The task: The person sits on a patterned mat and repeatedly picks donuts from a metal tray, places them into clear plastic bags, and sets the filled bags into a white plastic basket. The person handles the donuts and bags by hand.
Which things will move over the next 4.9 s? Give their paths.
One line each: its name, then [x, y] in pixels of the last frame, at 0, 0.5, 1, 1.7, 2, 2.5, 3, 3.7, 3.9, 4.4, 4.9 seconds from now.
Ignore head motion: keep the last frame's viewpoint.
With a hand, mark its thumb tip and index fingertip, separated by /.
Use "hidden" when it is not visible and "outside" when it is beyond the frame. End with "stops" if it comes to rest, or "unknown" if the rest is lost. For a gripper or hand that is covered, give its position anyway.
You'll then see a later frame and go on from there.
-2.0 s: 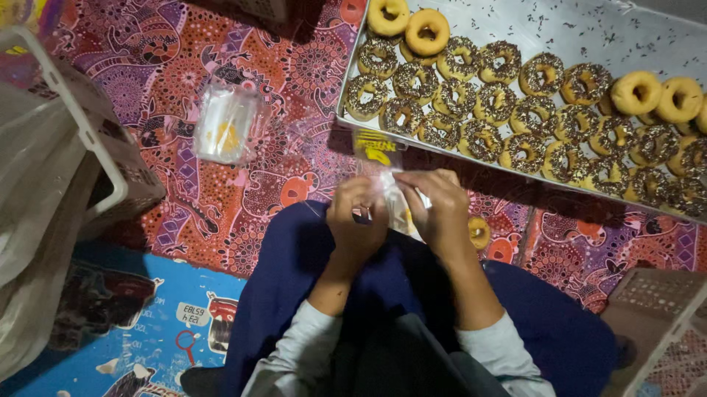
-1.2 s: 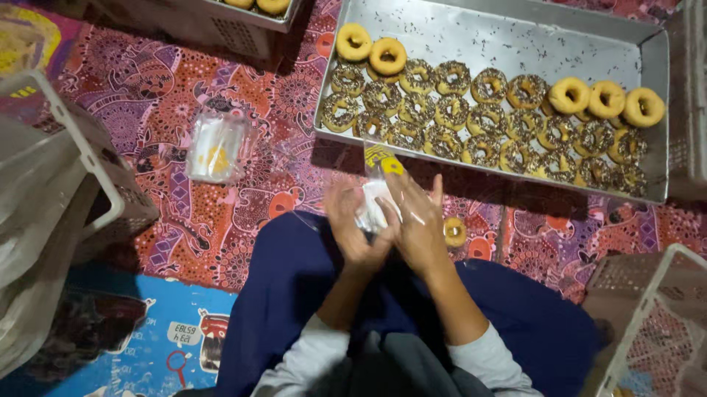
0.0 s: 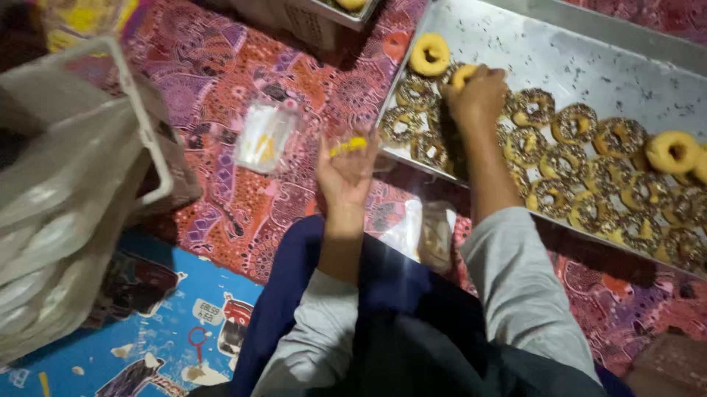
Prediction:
clear bag with yellow logo: [349, 157] [371, 185] [395, 229] [340, 282] [319, 302] [337, 277] [409, 266] [501, 264] [493, 253] [509, 276] [581, 353]
chocolate sprinkle donut: [466, 78] [406, 224] [403, 280] [332, 319] [305, 334] [338, 300] [430, 279] [525, 271] [522, 262] [558, 296] [651, 391]
donut in clear wrapper: [491, 270] [491, 270] [491, 270] [491, 270] [491, 270] [491, 270] [491, 270] [507, 268] [513, 268] [533, 290] [564, 364]
left hand: [316, 134]/[338, 127] [331, 164]/[351, 146] [417, 318]/[400, 258] [312, 278]/[322, 274] [289, 289]/[299, 274] [310, 265]/[317, 263] [396, 273]/[390, 276] [497, 273]/[503, 262] [488, 252]/[494, 249] [503, 273]/[511, 264] [592, 356]/[591, 338]
right hand: [441, 88]/[475, 72] [398, 232]/[432, 192] [395, 256]/[416, 210] [315, 310]/[305, 292] [362, 258]/[363, 247] [356, 258]/[346, 256] [417, 271]/[415, 262] [525, 257]/[513, 253] [524, 263]/[522, 256] [532, 335]/[555, 311] [592, 381]/[592, 353]

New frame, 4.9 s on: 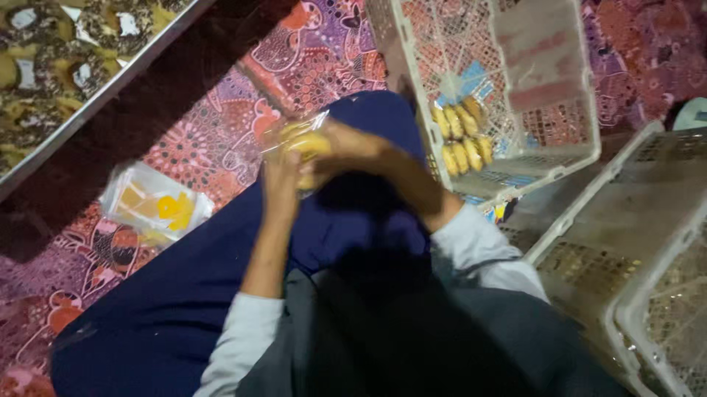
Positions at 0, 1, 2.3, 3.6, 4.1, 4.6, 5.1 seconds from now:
clear bag with yellow logo: [300, 146] [482, 151] hidden hidden hidden hidden hidden
chocolate sprinkle donut: [303, 147] [482, 151] hidden hidden hidden hidden hidden
donut in clear wrapper: [309, 165] hidden [469, 95] hidden hidden hidden hidden
clear bag with yellow logo: hidden [148, 221] [149, 214] [63, 262] outside outside outside
left hand: [292, 149]/[288, 125] [123, 217]/[122, 216] [136, 214]/[132, 213] [32, 288]/outside outside outside outside
right hand: [330, 150]/[317, 121] [468, 159]/[484, 152] [457, 89]/[477, 72] [83, 216]/[78, 207] outside outside outside

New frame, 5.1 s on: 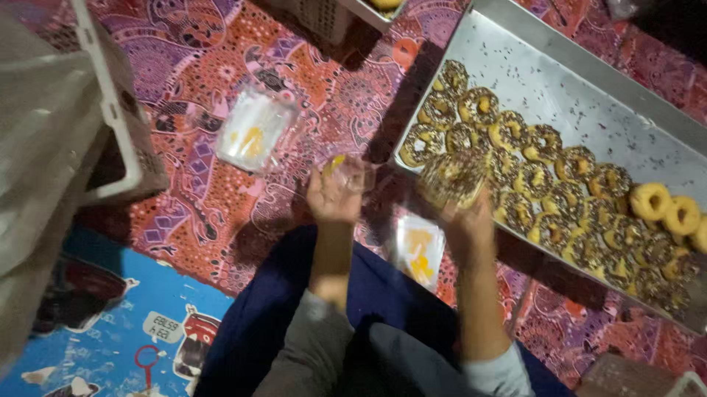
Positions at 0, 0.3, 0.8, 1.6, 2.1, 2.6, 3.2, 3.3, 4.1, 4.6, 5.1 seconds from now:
clear bag with yellow logo: [345, 176] [385, 213] [366, 303] [345, 323] [324, 319] [313, 304] [470, 281] [471, 283] [468, 289] stops
chocolate sprinkle donut: [453, 180] [394, 229] [373, 272] [339, 342] [323, 338] [315, 308] [470, 281] [472, 284] [468, 289] stops
clear bag with yellow logo: hidden hidden hidden hidden hidden hidden [420, 257] [414, 251] [469, 264] [395, 232] [395, 221]
chocolate sprinkle donut: [503, 168] [503, 168] [503, 168] [503, 168] [503, 168] [503, 168] [503, 168] [503, 168] [503, 168] [503, 168] [497, 254]
left hand: [311, 169]/[335, 158] [342, 190]/[369, 162] [357, 328]/[360, 319] [320, 335]/[326, 322] [282, 313]/[303, 301] [288, 333]/[292, 334] [421, 246]/[423, 231] [412, 242]/[417, 233] [463, 297]/[461, 285] [376, 213]/[390, 218] [372, 199]/[394, 199]
right hand: [452, 203]/[469, 172] [390, 257]/[415, 215] [372, 317]/[367, 294] [368, 291]/[368, 263] [350, 319]/[334, 310] [349, 316]/[352, 315] [489, 275]/[495, 266] [482, 274]/[505, 268] [463, 293]/[480, 271] [536, 205]/[566, 174] [505, 295]/[526, 243]

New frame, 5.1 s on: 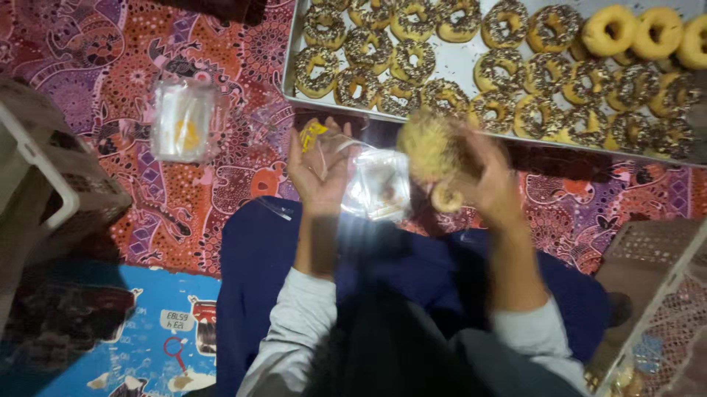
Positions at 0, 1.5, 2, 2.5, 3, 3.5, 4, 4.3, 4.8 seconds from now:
clear bag with yellow logo: [323, 146] [274, 274] [274, 279] [288, 252] [301, 265] [251, 231] [407, 198] [455, 196] [449, 203]
chocolate sprinkle donut: [431, 147] [275, 293] [277, 292] [288, 262] [301, 270] [250, 231] [408, 199] [455, 196] [449, 203]
clear bag with yellow logo: hidden hidden hidden hidden hidden hidden [391, 187] [392, 176] [361, 184]
left hand: [291, 129]/[313, 122] [238, 268]/[249, 264] [262, 267]/[261, 255] [251, 285]/[230, 268] [272, 261]/[283, 256] [223, 270]/[226, 272] [378, 209]/[375, 201] [382, 168]/[385, 158] [349, 179]/[322, 149]
right hand: [436, 182]/[451, 123] [290, 285]/[285, 254] [259, 290]/[247, 267] [293, 290]/[286, 252] [312, 252]/[303, 242] [284, 229]/[284, 226] [419, 192]/[415, 188] [482, 186]/[494, 169] [370, 175]/[370, 166]

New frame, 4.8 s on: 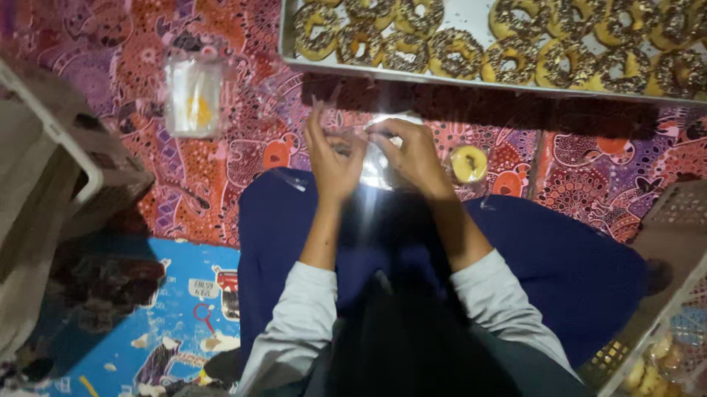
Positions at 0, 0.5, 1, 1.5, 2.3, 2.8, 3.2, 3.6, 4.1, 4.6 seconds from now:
clear bag with yellow logo: [365, 146] [363, 127] [299, 109] [320, 117] [275, 245] [273, 238] [283, 226] [273, 224] [387, 198] [488, 157]
chocolate sprinkle donut: hidden hidden outside [348, 134] [280, 247] [284, 237] [287, 230] [276, 222] [386, 197] [485, 156]
left hand: [353, 141]/[323, 111] [379, 168]/[377, 156] [268, 101]/[292, 96] [261, 109]/[291, 86] [266, 235]/[271, 230] [273, 233]/[280, 221] [249, 251]/[237, 241] [254, 233]/[256, 231] [363, 214]/[364, 212] [489, 149]/[475, 148]
right hand: [375, 136]/[374, 127] [376, 160]/[377, 126] outside [365, 160]/[364, 116] [285, 225]/[285, 216] [275, 225]/[259, 212] [301, 236]/[291, 216] [293, 207]/[295, 204] [394, 202]/[386, 188] [502, 156]/[492, 148]

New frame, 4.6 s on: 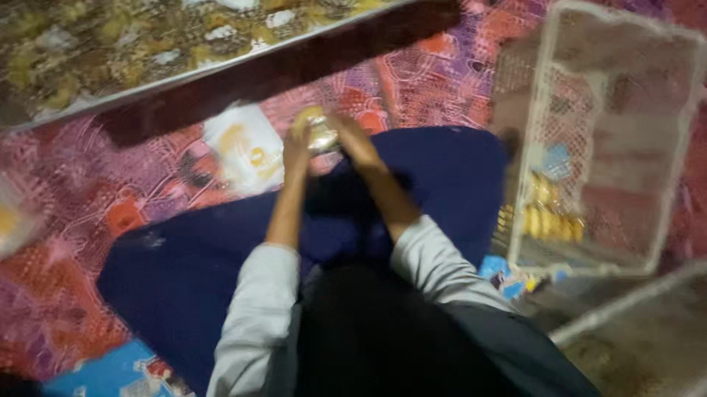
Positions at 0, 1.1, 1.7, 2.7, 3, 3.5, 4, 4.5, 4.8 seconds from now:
clear bag with yellow logo: [247, 149] [243, 153] [217, 192] [151, 171] [150, 183] [140, 252] [146, 318] [134, 316] [178, 299]
chocolate sprinkle donut: [193, 62] [193, 62] [193, 62] [190, 92] [159, 194] [142, 265] [146, 340] [130, 331] [177, 309]
left hand: [312, 116]/[305, 119] [234, 158]/[236, 154] [198, 200]/[183, 190] [91, 180]/[110, 163] [80, 213]/[76, 171] [156, 287]/[142, 286] [101, 344]/[113, 330] [61, 381]/[85, 355] [100, 341]/[130, 313]
right hand: [324, 118]/[316, 113] [364, 126]/[374, 91] [211, 202]/[194, 188] [199, 126]/[175, 65] [162, 220]/[141, 178] [149, 278]/[125, 248] [120, 357]/[105, 352] [157, 340]/[125, 308] [147, 288]/[133, 305]

